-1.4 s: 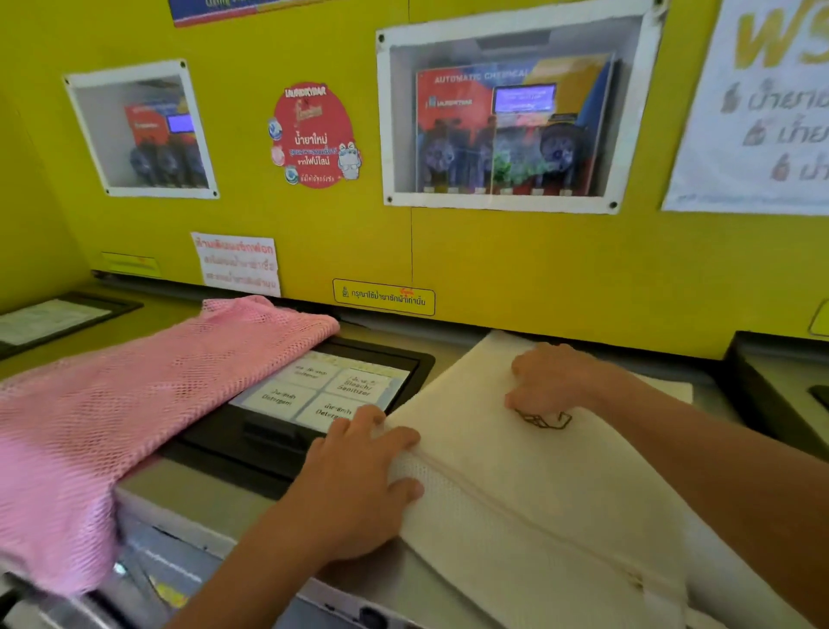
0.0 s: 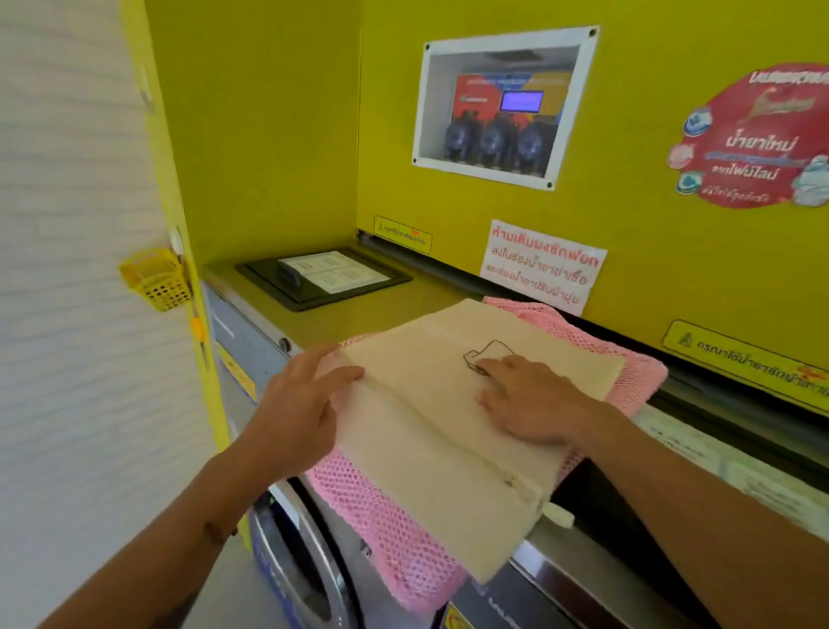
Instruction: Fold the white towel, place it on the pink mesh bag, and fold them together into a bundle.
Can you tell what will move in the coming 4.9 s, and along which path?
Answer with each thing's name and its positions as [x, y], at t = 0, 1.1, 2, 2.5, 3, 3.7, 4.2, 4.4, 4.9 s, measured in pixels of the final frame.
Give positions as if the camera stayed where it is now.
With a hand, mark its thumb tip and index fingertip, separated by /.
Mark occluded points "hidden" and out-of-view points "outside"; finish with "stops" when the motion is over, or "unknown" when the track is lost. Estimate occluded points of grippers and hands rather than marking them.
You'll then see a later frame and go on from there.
white towel with shirt print: [466, 415] [460, 390] [533, 430] [677, 354] hidden hidden [538, 608] outside outside
pink mesh bag: [389, 532] [412, 463] [515, 528] [520, 364] [545, 378] [502, 432] [450, 493] [400, 572] outside
left hand: [314, 405]/[359, 374] [364, 448]/[385, 391] [473, 541]/[491, 480] [519, 250]/[530, 219] [512, 407]/[511, 374] [433, 375]/[409, 349] [371, 500]/[360, 415] [303, 589]/[285, 494] outside
right hand: [477, 386]/[479, 361] [463, 493]/[444, 440] [572, 576]/[568, 547] [606, 321]/[588, 296] [574, 362]/[564, 358] [534, 390]/[528, 339] [481, 442]/[472, 340] [439, 500]/[393, 438] outside

